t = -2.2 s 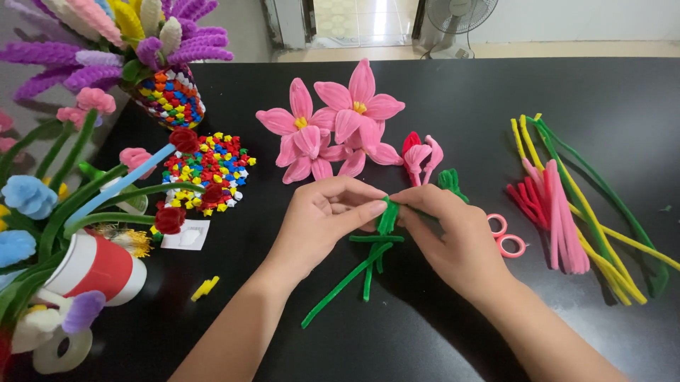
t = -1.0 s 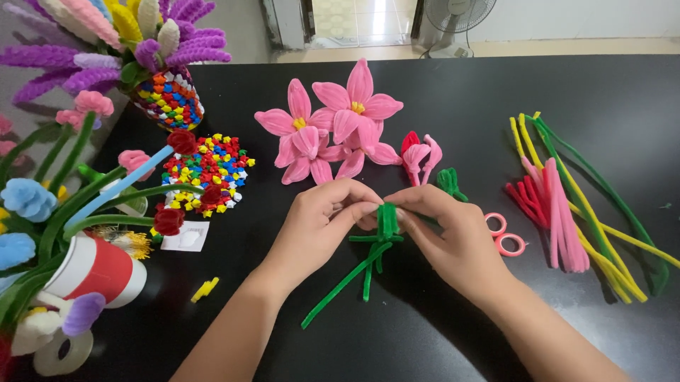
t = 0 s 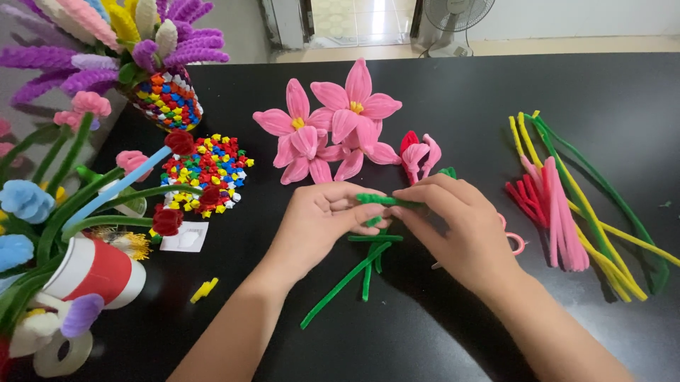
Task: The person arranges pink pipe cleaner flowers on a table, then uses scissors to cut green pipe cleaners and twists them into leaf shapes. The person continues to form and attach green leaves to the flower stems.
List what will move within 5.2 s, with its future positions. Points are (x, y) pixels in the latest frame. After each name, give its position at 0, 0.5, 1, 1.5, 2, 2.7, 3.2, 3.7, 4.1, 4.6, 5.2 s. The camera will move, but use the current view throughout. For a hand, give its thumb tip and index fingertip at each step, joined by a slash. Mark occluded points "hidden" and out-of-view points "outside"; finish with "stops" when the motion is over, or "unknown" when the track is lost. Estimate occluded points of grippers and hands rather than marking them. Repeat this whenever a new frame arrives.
folded green pipe cleaner leaf: (377, 208) (375, 213) (376, 215) (370, 212) (389, 241) (392, 247) (378, 219) (379, 222) (377, 226) (380, 220) (395, 274)
left hand: (382, 209)/(385, 195) (385, 217)/(387, 196) (385, 218)/(388, 196) (380, 214)/(392, 210) (393, 252)/(400, 272) (397, 263)/(385, 290) (378, 214)/(400, 224) (382, 222)/(394, 243) (376, 222)/(395, 235) (383, 225)/(382, 213) (389, 278)/(376, 272)
right hand: (400, 211)/(398, 197) (394, 216)/(388, 206) (395, 213)/(391, 211) (387, 221)/(385, 198) (380, 231)/(371, 233) (382, 226)/(379, 231) (399, 206)/(404, 214) (402, 196)/(402, 206) (370, 247)/(371, 206) (379, 238)/(383, 204) (420, 287)/(384, 268)

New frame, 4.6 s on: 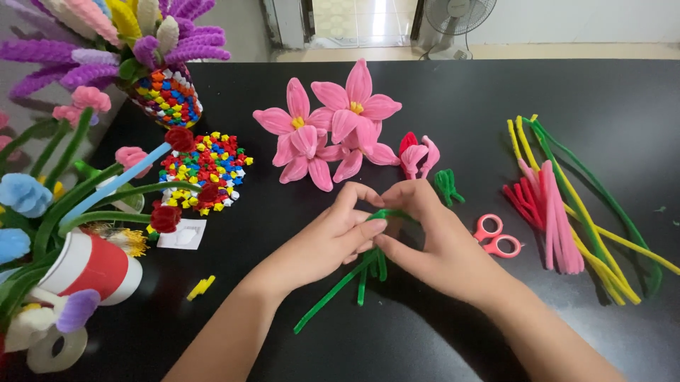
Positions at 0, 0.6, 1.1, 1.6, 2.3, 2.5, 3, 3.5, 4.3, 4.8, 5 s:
folded green pipe cleaner leaf: (379, 220) (393, 273) (384, 233) (377, 223) (376, 217) (375, 218) (377, 216) (379, 214) (378, 218) (379, 214) (375, 212)
left hand: (382, 225)/(381, 213) (387, 278)/(374, 271) (378, 235)/(362, 241) (364, 222)/(367, 236) (376, 202)/(358, 225) (376, 204)/(361, 225) (379, 215)/(377, 229) (390, 218)/(390, 205) (381, 216)/(384, 223) (362, 197)/(389, 211) (386, 213)/(390, 207)
right hand: (378, 238)/(383, 204) (417, 287)/(382, 267) (382, 244)/(384, 227) (381, 233)/(380, 220) (384, 214)/(388, 215) (389, 212)/(388, 214) (395, 214)/(401, 233) (396, 216)/(393, 235) (387, 222)/(388, 242) (409, 208)/(402, 222) (410, 204)/(397, 214)

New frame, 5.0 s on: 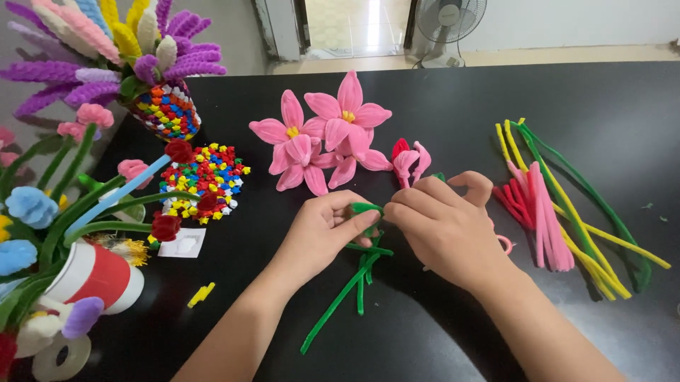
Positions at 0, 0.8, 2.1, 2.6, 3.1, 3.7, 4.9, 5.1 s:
folded green pipe cleaner leaf: (368, 214) (375, 234) (365, 215) (373, 216) (376, 229) (380, 226) (378, 220) (380, 220)
left hand: (378, 215)/(382, 210) (377, 225)/(381, 220) (372, 218)/(370, 207) (365, 218)/(371, 214) (367, 221)/(376, 220) (375, 231)/(385, 223) (365, 219)/(384, 217) (364, 220)/(381, 219)
right hand: (400, 206)/(388, 215) (392, 219)/(393, 220) (389, 214)/(382, 213) (394, 214)/(385, 207) (386, 226)/(393, 239) (385, 226)/(391, 228) (387, 209)/(388, 210) (386, 205)/(382, 211)

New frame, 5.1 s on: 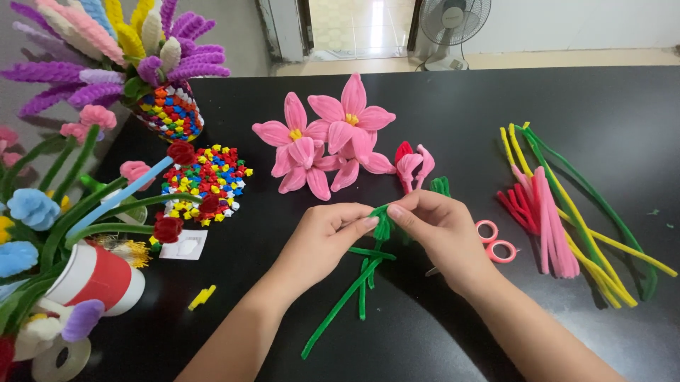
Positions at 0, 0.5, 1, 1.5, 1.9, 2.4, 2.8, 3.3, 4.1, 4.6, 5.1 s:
left hand: (365, 223)/(383, 221) (367, 222)/(381, 227) (371, 223)/(383, 225) (372, 221)/(376, 232) (369, 217)/(378, 238) (371, 229)/(370, 230) (374, 223)/(374, 227) (377, 216)/(378, 213) (367, 223)/(365, 220) (376, 215)/(370, 224) (370, 203)/(368, 231)
right hand: (387, 207)/(384, 213) (386, 213)/(386, 222) (388, 211)/(385, 221) (381, 221)/(383, 232) (388, 227)/(389, 235) (388, 227)/(388, 229) (391, 222)/(387, 222) (387, 225)/(383, 229) (380, 229)/(372, 234) (383, 224)/(377, 229) (381, 221)/(381, 226)

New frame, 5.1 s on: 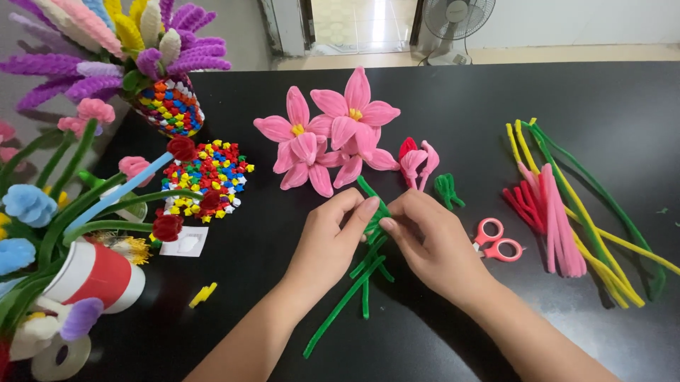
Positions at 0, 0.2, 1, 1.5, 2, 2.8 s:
folded green pipe cleaner leaf: (376, 221) (381, 220) (385, 201) (384, 202) (406, 182) (387, 197)
left hand: (375, 201)/(373, 229) (381, 204)/(376, 229) (376, 205)/(377, 218) (374, 207)/(373, 221) (394, 215)/(407, 200) (378, 208)/(376, 238)
right hand: (386, 219)/(386, 224) (390, 215)/(389, 218) (391, 210)/(394, 221) (390, 215)/(392, 223) (407, 190)/(396, 203) (377, 212)/(375, 222)

